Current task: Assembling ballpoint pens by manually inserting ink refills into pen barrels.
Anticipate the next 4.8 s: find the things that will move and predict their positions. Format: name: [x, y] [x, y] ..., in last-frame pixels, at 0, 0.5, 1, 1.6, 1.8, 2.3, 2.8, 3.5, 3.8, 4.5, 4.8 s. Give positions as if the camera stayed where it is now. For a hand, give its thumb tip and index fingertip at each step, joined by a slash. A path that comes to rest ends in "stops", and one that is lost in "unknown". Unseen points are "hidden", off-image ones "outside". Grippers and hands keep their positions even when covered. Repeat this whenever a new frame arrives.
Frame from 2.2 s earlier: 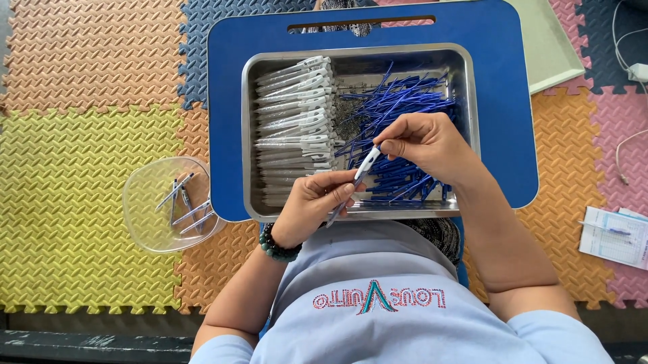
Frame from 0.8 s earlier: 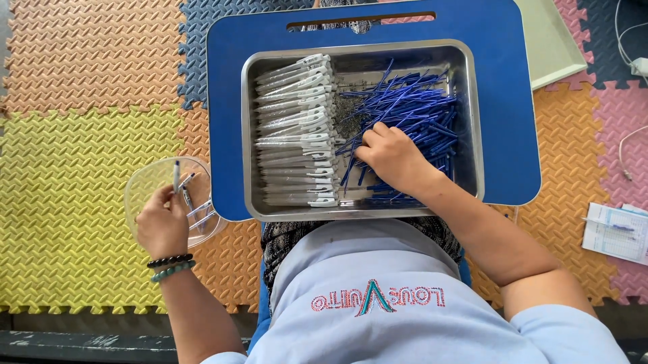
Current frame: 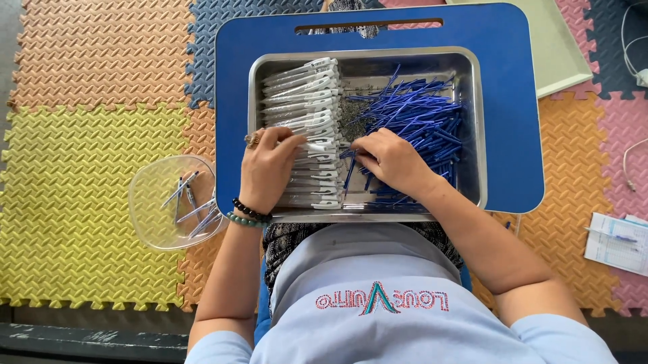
white and clear pen barrel: [302, 148] [276, 124] [345, 174] [348, 178] [347, 176] [350, 181] [351, 183] [359, 186] [353, 178] [350, 182] [353, 183]
left hand: [296, 146]/[302, 142] [274, 122]/[274, 107] [347, 178]/[346, 153] [349, 180]/[352, 158] [347, 179]/[349, 159] [352, 184]/[354, 165] [356, 187]/[361, 169] [358, 192]/[367, 176] [353, 185]/[355, 164] [357, 187]/[360, 171] [356, 184]/[362, 170]
right hand: [358, 158]/[357, 152] [368, 141]/[361, 131] [372, 127]/[375, 117] [397, 164]/[397, 161] [430, 183]/[433, 176] [426, 155]/[421, 153] [424, 149]/[417, 153] [381, 146]/[360, 150] [403, 182]/[412, 178] [396, 162]/[393, 158] [396, 153]/[393, 153]

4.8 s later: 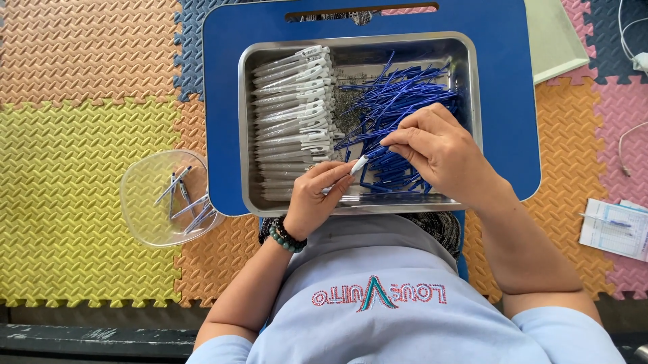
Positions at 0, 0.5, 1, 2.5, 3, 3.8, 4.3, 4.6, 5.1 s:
white and clear pen barrel: [346, 175] [350, 173] [353, 178] [273, 152] [177, 187] [175, 185] hidden hidden hidden
short blue pen plunger: [376, 151] [383, 142] [383, 137] hidden hidden hidden hidden hidden hidden
left hand: [350, 176]/[356, 161] [351, 174]/[358, 158] [352, 182]/[356, 165] [273, 161]/[272, 150] [177, 206]/[176, 201] [172, 212]/[169, 207] [213, 164]/[212, 153] [281, 169]/[285, 165] [287, 156]/[292, 149]
right hand: [390, 143]/[386, 143] [383, 142]/[386, 125] [388, 122]/[389, 120] [390, 160]/[394, 159] [394, 178]/[390, 174] [413, 170]/[418, 169] [371, 159]/[377, 156] [341, 152]/[350, 157] [341, 155]/[349, 155]

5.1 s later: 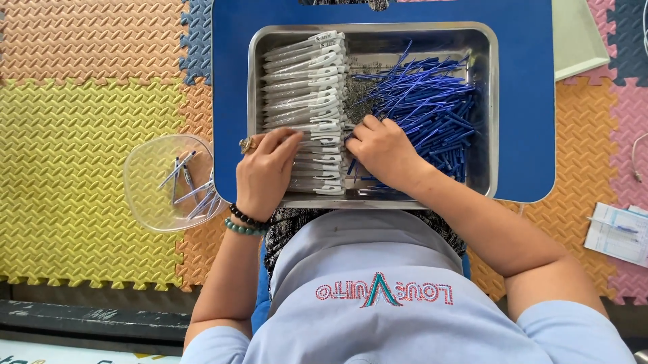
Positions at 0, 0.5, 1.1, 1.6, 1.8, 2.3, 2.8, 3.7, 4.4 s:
white and clear pen barrel: [306, 128] [296, 115] [347, 157] [354, 162] [352, 164] [342, 156] [344, 156] [358, 172] [349, 164]
thin blue ink refill: hidden hidden hidden hidden hidden [384, 192] [387, 193] [417, 145] hidden
small metal spring: hidden hidden [376, 117] [373, 133] hidden hidden hidden hidden hidden
left hand: [296, 146]/[301, 139] [299, 123]/[300, 113] [343, 163]/[348, 146] [347, 168]/[354, 150] [349, 168]/[355, 150] [339, 168]/[342, 144] [340, 169]/[343, 147] [351, 180]/[360, 163] [345, 172]/[352, 156]
right hand: [350, 148]/[359, 148] [353, 160]/[355, 150] [380, 115]/[390, 97] [382, 136]/[376, 120] [401, 154]/[399, 150] [415, 189]/[423, 189] [420, 202]/[418, 198] [452, 130]/[450, 132] [406, 167]/[410, 162]

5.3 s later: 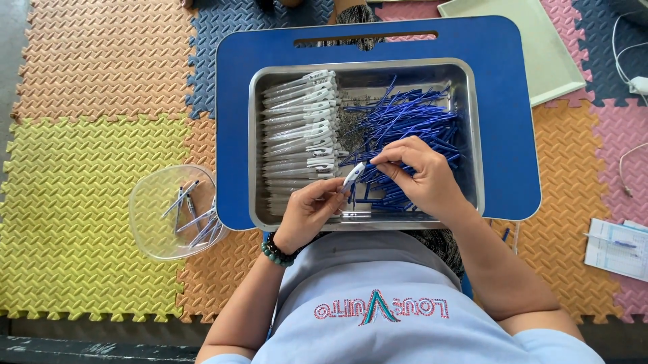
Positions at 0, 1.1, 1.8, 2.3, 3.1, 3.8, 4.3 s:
white and clear pen barrel: [345, 185] [345, 184] [342, 180] [342, 179] [297, 169] hidden hidden
short blue pen plunger: [371, 165] [369, 150] [368, 146] [363, 151] hidden hidden hidden
left hand: [343, 196]/[348, 180] [341, 195]/[347, 178] [337, 192]/[338, 180] [335, 189]/[336, 178] [298, 185]/[298, 168] [230, 173]/[233, 162] [299, 177]/[300, 170]
right hand: [380, 164]/[373, 162] [365, 163]/[366, 130] [375, 137]/[375, 131] [368, 143]/[365, 143] [364, 151]/[363, 137] [352, 136]/[359, 140] [358, 150]/[358, 147]

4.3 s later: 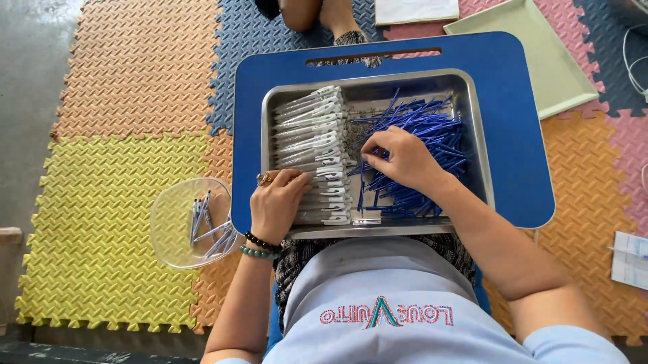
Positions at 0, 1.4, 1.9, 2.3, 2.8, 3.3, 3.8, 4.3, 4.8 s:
white and clear pen barrel: [314, 175] [343, 181] [333, 180] [337, 183] [342, 187] [337, 186] [316, 177] [339, 188] [341, 189]
short blue pen plunger: hidden hidden hidden [355, 197] [355, 197] [355, 197] [357, 186] [372, 145] [367, 154]
left hand: [308, 185]/[309, 178] [343, 194]/[342, 181] [334, 190]/[333, 179] [337, 193]/[336, 181] [343, 197]/[342, 184] [337, 194]/[337, 181] [320, 186]/[317, 173] [341, 196]/[339, 181] [343, 196]/[341, 184]
right hand: [365, 158]/[365, 154] [358, 160]/[360, 153] [379, 181]/[380, 177] [361, 180]/[370, 175] [399, 133]/[410, 111] [360, 161]/[360, 156] [355, 192]/[366, 186] [375, 142]/[382, 124] [369, 153]/[375, 141]

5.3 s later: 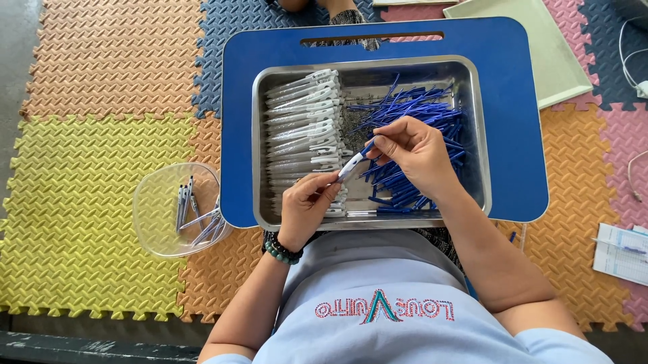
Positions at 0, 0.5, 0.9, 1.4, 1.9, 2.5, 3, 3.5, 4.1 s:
white and clear pen barrel: [340, 176] [341, 176] [340, 177] [341, 178] [301, 170] [242, 191] [195, 207] stops
white and clear pen barrel: hidden hidden hidden hidden hidden hidden [305, 165] [330, 167] [351, 178]
small metal spring: hidden hidden hidden hidden hidden hidden [365, 142] [368, 147] [378, 156]
left hand: [337, 183]/[337, 173] [336, 182]/[337, 173] [337, 183]/[338, 173] [337, 182]/[339, 175] [306, 172]/[307, 161] [190, 186]/[181, 176] [292, 170]/[293, 163] [318, 176]/[325, 170] [337, 186]/[343, 179]
right hand: [377, 141]/[374, 134] [372, 148]/[368, 145] [367, 154]/[364, 154] [368, 156]/[364, 155] [378, 131]/[375, 125] [364, 141]/[370, 139] [372, 149]/[373, 144] [382, 150]/[377, 145] [389, 159]/[378, 154]

